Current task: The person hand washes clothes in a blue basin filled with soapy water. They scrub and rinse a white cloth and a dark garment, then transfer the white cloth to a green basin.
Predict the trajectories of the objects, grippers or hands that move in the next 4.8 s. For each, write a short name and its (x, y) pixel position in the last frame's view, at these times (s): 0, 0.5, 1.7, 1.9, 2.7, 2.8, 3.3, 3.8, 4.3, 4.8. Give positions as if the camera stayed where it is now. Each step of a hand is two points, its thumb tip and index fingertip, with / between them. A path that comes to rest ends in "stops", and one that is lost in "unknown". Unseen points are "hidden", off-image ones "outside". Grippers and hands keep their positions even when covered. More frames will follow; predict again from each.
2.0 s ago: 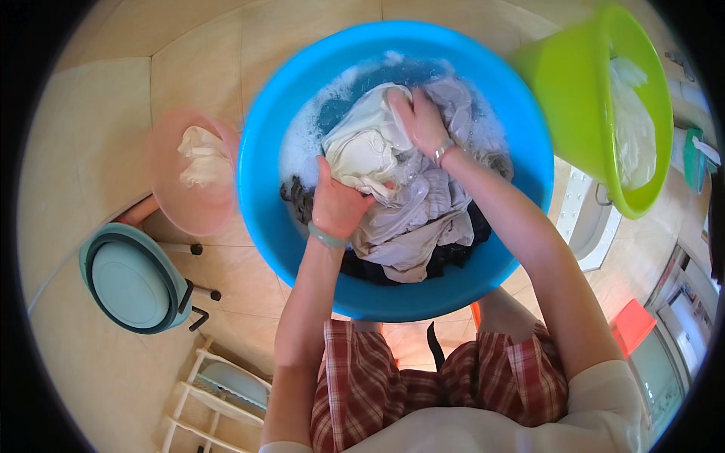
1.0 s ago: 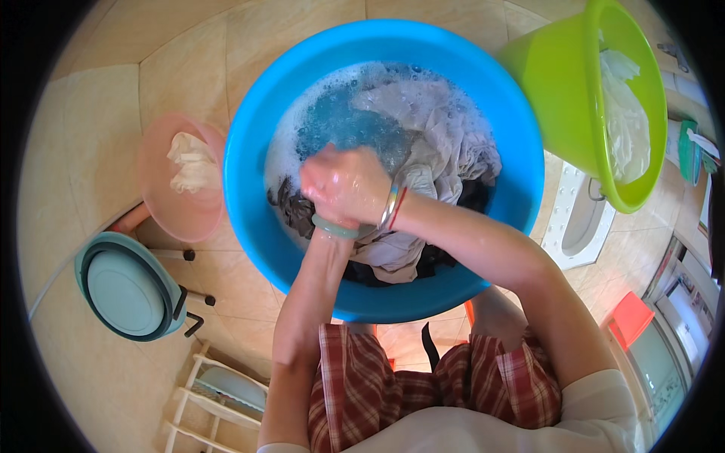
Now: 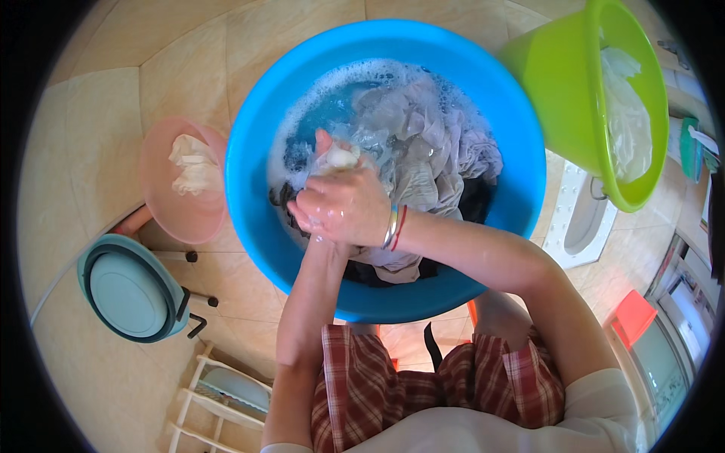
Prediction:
small white cloth: (340, 159) (341, 145) (332, 144) (331, 147) (396, 185) (403, 180) (392, 195) (396, 179) (406, 181) (403, 168)
left hand: (320, 148)/(342, 148) (324, 150)/(320, 132) (302, 151)/(290, 144) (315, 161)/(322, 152) (360, 181)/(391, 155) (362, 172)/(400, 158) (407, 192)/(420, 202) (436, 209)/(425, 220) (428, 211)/(422, 193) (418, 185)/(413, 158)
right hand: (301, 205)/(319, 207) (373, 130)/(382, 123) (380, 134)/(379, 128) (353, 162)/(353, 153) (388, 160)/(372, 145) (391, 151)/(379, 139) (407, 175)/(347, 142) (369, 158)/(351, 172) (375, 140)/(401, 182) (413, 119)/(379, 125)

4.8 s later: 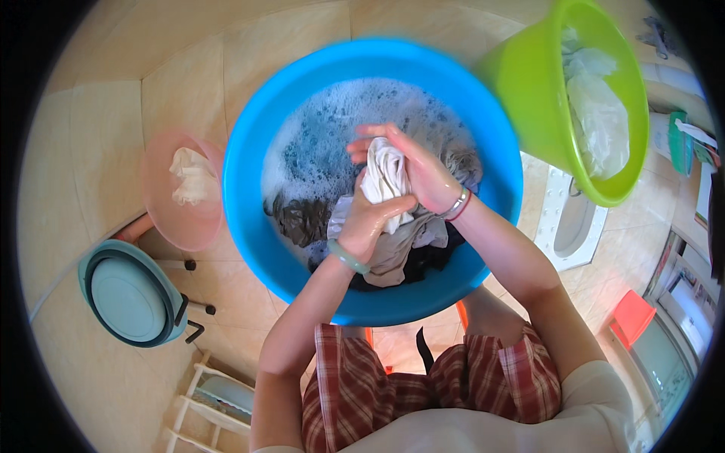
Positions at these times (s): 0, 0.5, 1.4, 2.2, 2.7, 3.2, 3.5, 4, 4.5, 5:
small white cloth: (386, 176) (559, 116) hidden hidden hidden hidden hidden hidden (576, 94) (576, 94)
olive-brown garment: (300, 219) (300, 219) (300, 219) (290, 234) (249, 205) (341, 200) (327, 197) (313, 206) stops
pale lilac-beige garment: (397, 243) (397, 243) (397, 243) (397, 243) (397, 243) (378, 244) (414, 176) (409, 184) (418, 213) (399, 189)
black garment: (429, 262) (429, 262) (429, 262) (429, 262) (429, 262) (429, 262) (429, 262) (403, 259) (365, 264) (291, 274)
left hand: (401, 191)/(397, 167) (540, 108)/(528, 94) (425, 113)/(432, 92) (260, 252)/(251, 244) (128, 220)/(125, 179) (329, 212)/(338, 172) (317, 212)/(332, 175) (390, 265)/(394, 247) (299, 296)/(274, 263) (180, 362)/(149, 303)
right hand: (391, 131)/(364, 137) (567, 101)/(576, 93) (504, 116)/(508, 92) (354, 214)/(346, 172) (335, 238)/(336, 211) (398, 240)/(380, 216) (445, 168)/(442, 153) (440, 174)/(443, 170) (449, 241)/(456, 243) (394, 227)/(394, 193)

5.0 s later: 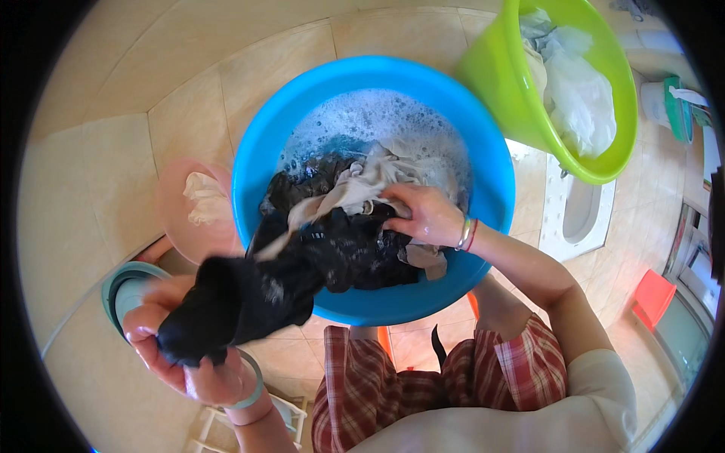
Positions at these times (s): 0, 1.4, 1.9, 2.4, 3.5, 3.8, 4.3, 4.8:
pale lilac-beige garment: (391, 193) (405, 242) stops
black garment: (283, 277) (314, 207) (314, 211) (335, 158) (392, 203) (395, 229) (350, 164) (354, 190)
left hand: (188, 354)/(162, 308) (236, 215)/(243, 201) (284, 238)/(279, 232) (291, 170)/(270, 151) (341, 191)/(369, 183) (378, 208)/(378, 200) (307, 147)/(302, 133) (314, 158)/(319, 149)
right hand: (389, 230)/(386, 197) (405, 158)/(413, 143) (422, 160)/(420, 150) (398, 112)/(401, 87) (317, 255)/(324, 244) (378, 178)/(394, 179) (379, 109)/(392, 97) (344, 151)/(352, 142)

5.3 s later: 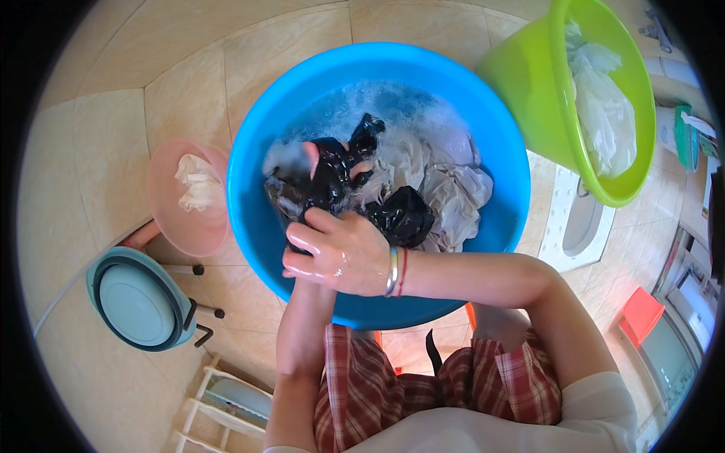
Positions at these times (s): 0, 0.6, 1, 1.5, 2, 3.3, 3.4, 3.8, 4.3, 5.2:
black garment: (362, 198) (387, 178) (378, 199) (384, 196) (383, 179) (384, 183) (373, 207) (381, 181) (366, 197) (369, 186)
left hand: (314, 143)/(344, 133) (325, 150)/(338, 142) (328, 143)/(332, 131) (293, 148)/(327, 160) (323, 146)/(348, 139) (304, 164)/(332, 145) (329, 163)/(358, 148) (310, 151)/(331, 144) (292, 157)/(324, 132) (307, 156)/(316, 142)
right hand: (307, 263)/(315, 256) (384, 108)/(395, 104) (353, 165)/(361, 155) (289, 256)/(308, 250) (377, 105)/(390, 106) (296, 193)/(313, 195) (334, 140)/(345, 143) (380, 127)/(383, 111) (313, 275)/(316, 270) (370, 135)/(374, 118)

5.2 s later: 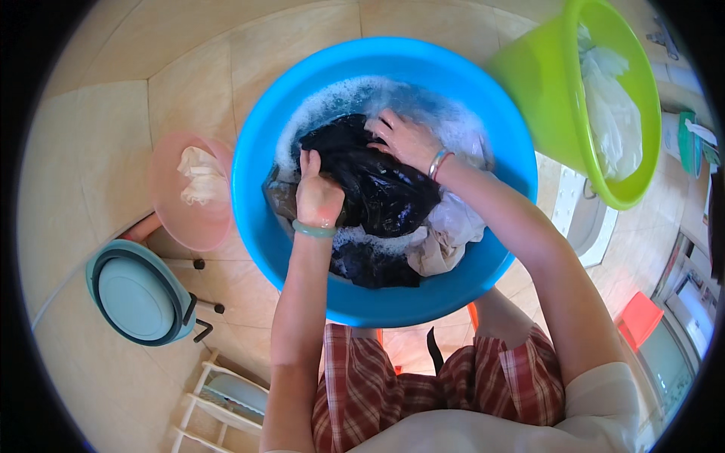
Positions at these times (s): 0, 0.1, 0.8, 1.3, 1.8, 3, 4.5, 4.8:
black garment: (374, 181) (390, 175) (396, 190) (356, 185) (390, 169) (389, 176) (367, 190) (385, 192)
left hand: (310, 149)/(320, 135) (323, 145)/(327, 132) (299, 151)/(333, 151) (220, 185)/(262, 156) (374, 238)/(374, 236) (363, 182)/(354, 165) (318, 149)/(322, 164) (339, 150)/(351, 141)
right hand: (376, 129)/(381, 112) (385, 120)/(388, 106) (302, 252)/(312, 246) (414, 100)/(411, 106) (453, 220)/(454, 219) (425, 174)/(433, 147) (301, 251)/(315, 241) (357, 136)/(367, 140)

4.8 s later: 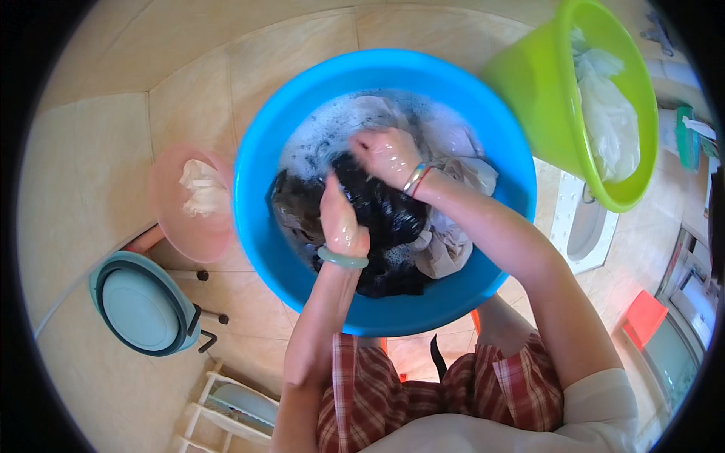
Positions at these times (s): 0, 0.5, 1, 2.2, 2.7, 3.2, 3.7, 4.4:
black garment: (377, 207) (377, 195) (378, 197) (345, 217) (374, 215) (375, 195) (330, 205) (343, 192)
left hand: (331, 168)/(342, 159) (321, 160)/(315, 146) (308, 158)/(340, 159) (289, 174)/(309, 151) (310, 177)/(323, 177) (315, 169)/(312, 151) (291, 160)/(352, 170) (300, 182)/(285, 169)
right hand: (347, 154)/(357, 157) (369, 143)/(363, 140) (292, 268)/(307, 251) (300, 294)/(278, 279) (332, 151)/(349, 155) (375, 156)/(372, 145) (301, 287)/(306, 278) (360, 166)/(349, 144)

